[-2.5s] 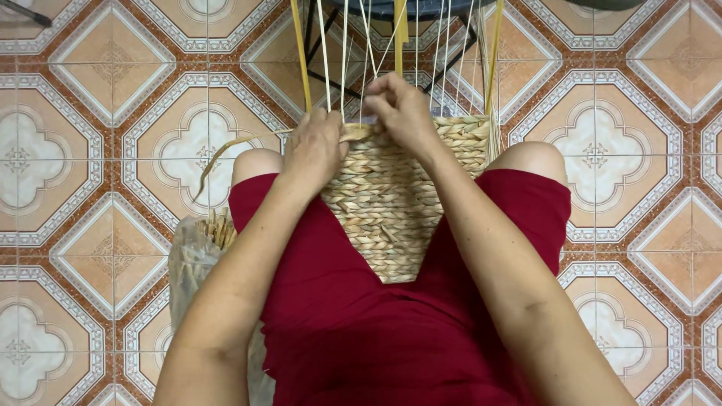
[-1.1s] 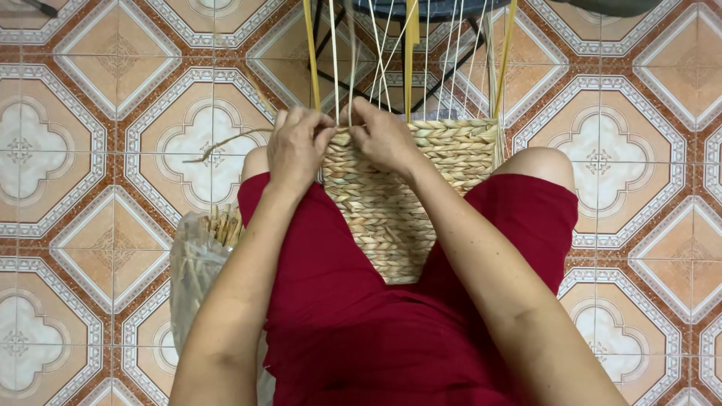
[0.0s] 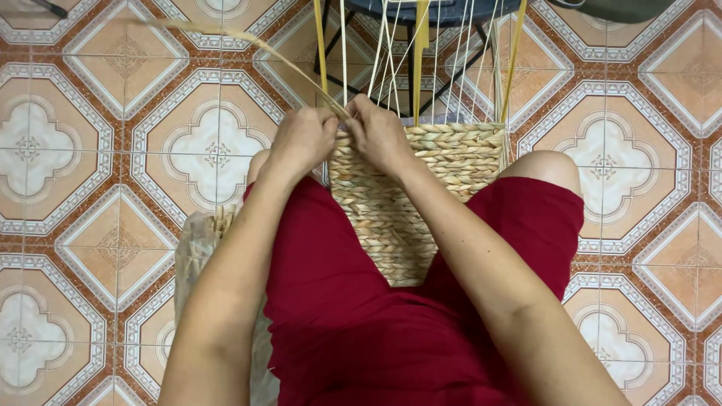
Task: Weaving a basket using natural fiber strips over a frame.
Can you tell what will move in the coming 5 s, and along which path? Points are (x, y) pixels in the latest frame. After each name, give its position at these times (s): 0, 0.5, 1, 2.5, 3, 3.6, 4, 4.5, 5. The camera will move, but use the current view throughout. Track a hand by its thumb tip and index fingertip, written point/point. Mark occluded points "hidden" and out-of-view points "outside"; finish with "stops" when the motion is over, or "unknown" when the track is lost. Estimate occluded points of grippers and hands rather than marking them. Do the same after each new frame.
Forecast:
pale dried fiber strip: (254, 43) (118, 72) hidden (305, 131) (287, 132) (241, 148) (199, 84) (361, 59) (375, 159)
tan dried fiber strip: hidden hidden hidden (307, 142) (309, 143) hidden hidden hidden (245, 123)
left hand: (333, 113)/(332, 121) (314, 88)/(324, 77) (336, 149)/(334, 133) (274, 106)/(279, 104) (315, 152)/(324, 153) (316, 137)/(318, 138) (324, 130)/(329, 121) (323, 119)/(340, 120) (324, 129)/(325, 119)
right hand: (349, 119)/(353, 120) (345, 123)/(342, 126) (351, 108)/(350, 108) (341, 127)/(334, 121) (337, 113)/(333, 105) (312, 132)/(318, 126) (316, 123)/(312, 124) (346, 109)/(349, 90) (363, 164)/(357, 158)

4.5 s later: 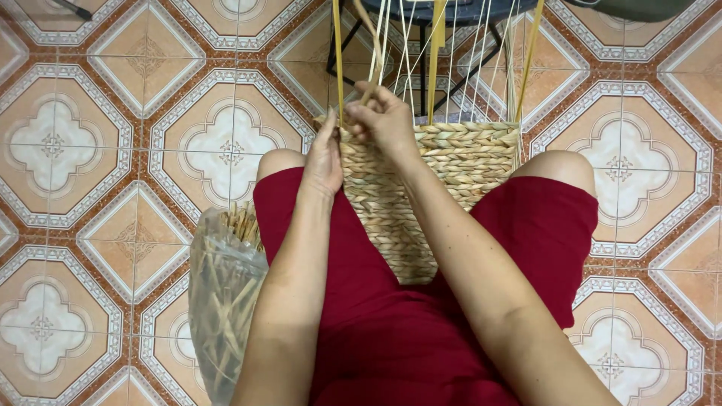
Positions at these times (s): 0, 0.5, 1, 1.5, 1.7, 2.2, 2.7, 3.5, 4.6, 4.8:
pale dried fiber strip: (373, 56) (383, 154) (351, 206) (365, 208) (367, 197) stops
tan dried fiber strip: hidden (259, 119) (305, 126) (359, 120) (379, 118) (482, 148) (478, 149) (463, 140) (463, 148) (463, 148)
long brown-tipped fiber strip: hidden hidden hidden hidden hidden hidden hidden (320, 118) (391, 101) (405, 97)
left hand: (335, 117)/(351, 118) (336, 127)/(337, 116) (354, 118)/(358, 120) (354, 114)/(362, 112) (358, 113)/(367, 110) (230, 112)/(236, 107) (262, 235)/(259, 233) (318, 125)/(320, 118) (365, 112)/(361, 105) (360, 118)/(357, 113)
right hand: (358, 107)/(361, 87) (374, 161)/(368, 156) (377, 113)/(368, 105) (363, 117)/(360, 110) (391, 112)/(397, 109) (389, 130)/(419, 134) (394, 128)/(417, 132) (401, 127)/(418, 128) unknown

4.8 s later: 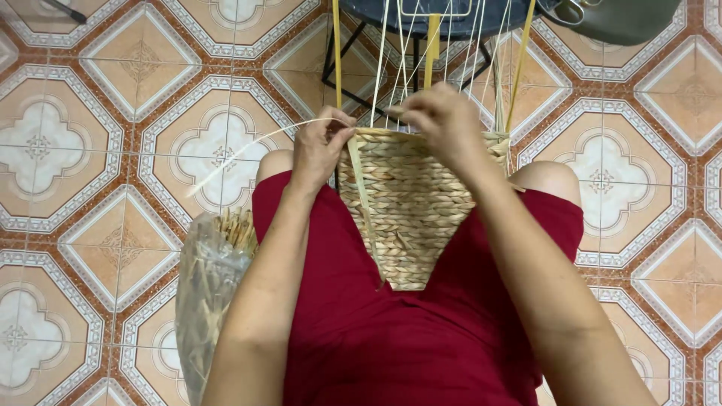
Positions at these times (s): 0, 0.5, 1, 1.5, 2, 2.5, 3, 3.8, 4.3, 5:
pale dried fiber strip: (364, 209) (364, 209) (383, 190) (366, 128) (409, 167) (387, 144) (392, 139) (427, 182) (401, 140) hidden
long brown-tipped fiber strip: (397, 111) (490, 192) (506, 214) (545, 254) (401, 135) (474, 145) (457, 84) (406, 134) (481, 138) (453, 80)
left hand: (353, 129)/(350, 124) (353, 141)/(349, 137) (356, 121)/(360, 119) (355, 117)/(358, 113) (370, 114)/(371, 119) (374, 114)/(369, 111) (379, 121)/(375, 123) (384, 107)/(385, 118) (388, 108)/(383, 99) (389, 123)/(387, 121)
right hand: (411, 111)/(410, 108) (362, 132)/(364, 124) (374, 166)/(368, 163) (375, 98)/(378, 105) (413, 128)/(421, 125) (400, 156)/(411, 151) (399, 117)/(392, 110) (419, 132)/(433, 130) (406, 141)/(415, 138) (411, 119)/(407, 120)

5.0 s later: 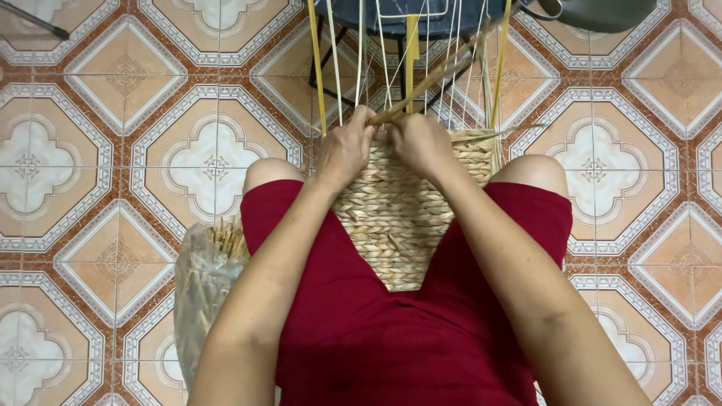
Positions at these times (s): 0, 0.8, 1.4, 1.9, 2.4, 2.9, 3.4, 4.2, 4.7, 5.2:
long brown-tipped fiber strip: (434, 79) (399, 138) (515, 129) (469, 68) (470, 98) (468, 125) (419, 129) (406, 93) (397, 69) (404, 74)
left hand: (373, 125)/(371, 123) (382, 116)/(383, 119) (396, 128)/(396, 129) (386, 121)/(385, 120) (393, 120)/(388, 122) (399, 126)/(397, 126) (399, 114)/(397, 125) (413, 125)/(405, 126) (401, 117)/(394, 121) (403, 126)/(407, 123)
right hand: (394, 121)/(391, 121) (410, 132)/(422, 124) (416, 122)/(420, 118) (400, 100)/(400, 100) (442, 106)/(426, 109) (443, 121)/(421, 117) (429, 129)/(446, 127) (426, 117)/(431, 112) (412, 108)/(412, 103) (413, 117)/(411, 96)

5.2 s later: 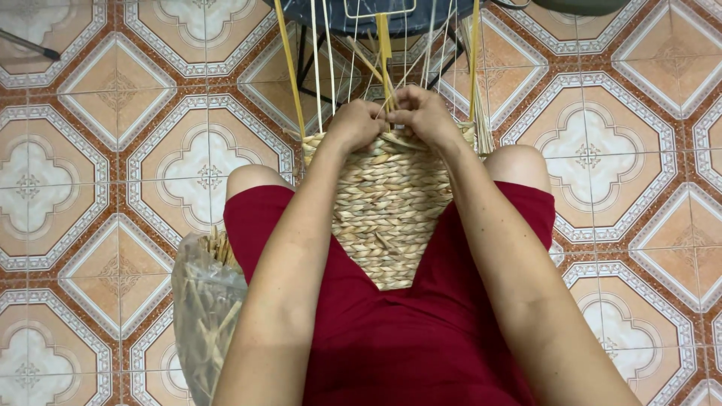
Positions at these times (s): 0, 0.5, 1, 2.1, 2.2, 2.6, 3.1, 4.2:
long brown-tipped fiber strip: (378, 73) (438, 110) (437, 121) stops
thick dried fiber strip: hidden hidden hidden (207, 139) (231, 128) (273, 160) (327, 163) hidden
left hand: (383, 125)/(387, 122) (363, 119)/(361, 104) (236, 250)/(234, 250) (203, 119)/(207, 113) (231, 109)/(235, 98) (384, 118)/(384, 109) (381, 116)/(382, 111) (385, 120)/(387, 133)
right hand: (392, 116)/(389, 95) (422, 120)/(419, 114) (440, 124)/(438, 118) (442, 121)/(442, 114) (442, 121)/(442, 114) (477, 95)/(493, 77) (446, 105)/(441, 102) unknown

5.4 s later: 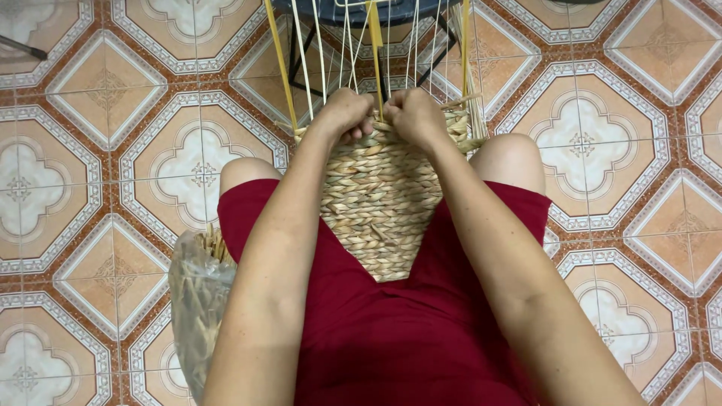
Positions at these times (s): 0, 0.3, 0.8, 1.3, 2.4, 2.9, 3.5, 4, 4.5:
thick dried fiber strip: (434, 133) (433, 131) (430, 98) (428, 62) (440, 150) stops
left hand: (368, 111)/(371, 124) (375, 121)/(378, 128) (388, 118)/(398, 108) (390, 110)/(390, 110) (334, 91)/(336, 81) (287, 109)/(300, 99) (258, 92)/(270, 75) (258, 112)/(270, 90) (262, 112)/(241, 86)
right hand: (389, 110)/(392, 114) (389, 117)/(394, 117) (419, 111)/(418, 105) (407, 91)/(403, 90) (425, 123)/(443, 116) (438, 124)/(456, 124) (460, 114)/(480, 115) (477, 123)/(482, 118) (475, 122)/(478, 115)

